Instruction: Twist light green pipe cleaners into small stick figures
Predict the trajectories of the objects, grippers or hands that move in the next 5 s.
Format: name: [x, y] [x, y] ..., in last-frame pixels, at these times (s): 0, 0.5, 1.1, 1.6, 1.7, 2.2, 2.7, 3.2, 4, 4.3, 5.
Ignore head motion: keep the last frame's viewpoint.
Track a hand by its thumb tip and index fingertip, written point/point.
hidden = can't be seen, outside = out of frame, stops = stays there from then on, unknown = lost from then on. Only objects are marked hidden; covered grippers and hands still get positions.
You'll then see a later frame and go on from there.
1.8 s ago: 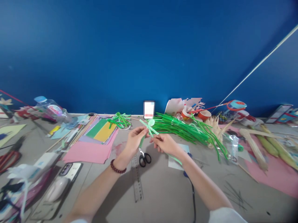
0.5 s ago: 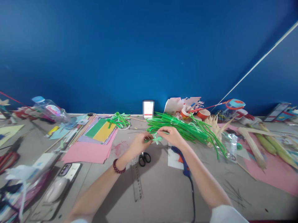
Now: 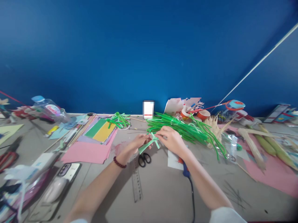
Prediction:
light green pipe cleaner stick figure: [153, 141] [148, 132] [143, 130] [146, 130] [147, 130] [150, 131] [151, 131] [151, 131] [151, 133] stops
right hand: [157, 135]/[155, 136] [155, 139]/[152, 140] [155, 134]/[152, 135] [154, 132]/[153, 131] [152, 133]/[152, 132] [153, 132]/[151, 132] [152, 132]/[151, 132] [153, 133]/[150, 132] [152, 134]/[150, 136] [155, 132]/[153, 132] [153, 136]/[150, 135]

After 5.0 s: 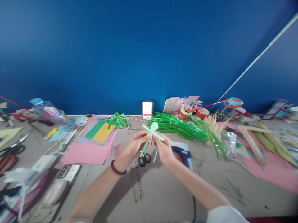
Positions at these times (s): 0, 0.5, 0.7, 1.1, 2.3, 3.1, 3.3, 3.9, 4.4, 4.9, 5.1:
left hand: [151, 135]/[150, 141] [155, 136]/[155, 135] [156, 135]/[153, 133] [151, 132]/[152, 137] [151, 132]/[149, 130] [149, 130]/[148, 130] [150, 131]/[151, 128] stops
right hand: [152, 135]/[150, 134] [158, 131]/[156, 131] [156, 130]/[154, 130] [153, 132]/[152, 132] [156, 135]/[148, 130] [154, 134]/[150, 130] [155, 132]/[152, 131] [152, 131]/[153, 131] [153, 133]/[154, 134] stops

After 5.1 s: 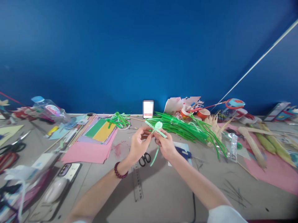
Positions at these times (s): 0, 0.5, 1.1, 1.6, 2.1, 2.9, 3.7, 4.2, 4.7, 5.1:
light green pipe cleaner stick figure: [156, 130] [155, 130] [152, 131] [152, 132] [151, 133] [150, 132] [155, 130] [153, 130] [149, 132] [149, 132]
left hand: [153, 134]/[152, 130] [155, 135]/[152, 131] [151, 133]/[152, 137] [151, 133]/[151, 138] [153, 133]/[151, 139] [151, 132]/[148, 142] [150, 136]/[153, 131] [152, 133]/[152, 132] [152, 133]/[148, 132] [152, 132]/[152, 132]

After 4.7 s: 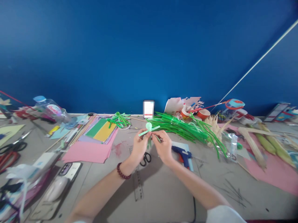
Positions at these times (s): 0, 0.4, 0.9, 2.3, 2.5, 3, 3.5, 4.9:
left hand: [152, 132]/[149, 132] [153, 132]/[152, 132] [152, 132]/[153, 135] [151, 131]/[151, 132] [151, 132]/[150, 131] [154, 134]/[156, 130] [152, 132]/[150, 132] [152, 132]/[151, 130]

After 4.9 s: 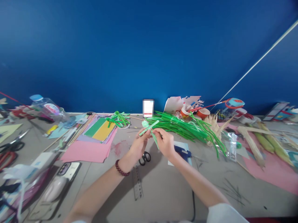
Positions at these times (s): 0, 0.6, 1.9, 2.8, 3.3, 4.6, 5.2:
right hand: [155, 132]/[152, 132] [154, 129]/[152, 132] [150, 133]/[150, 138] [153, 134]/[152, 136] [152, 131]/[151, 138] [151, 132]/[149, 136] [155, 133]/[152, 134]

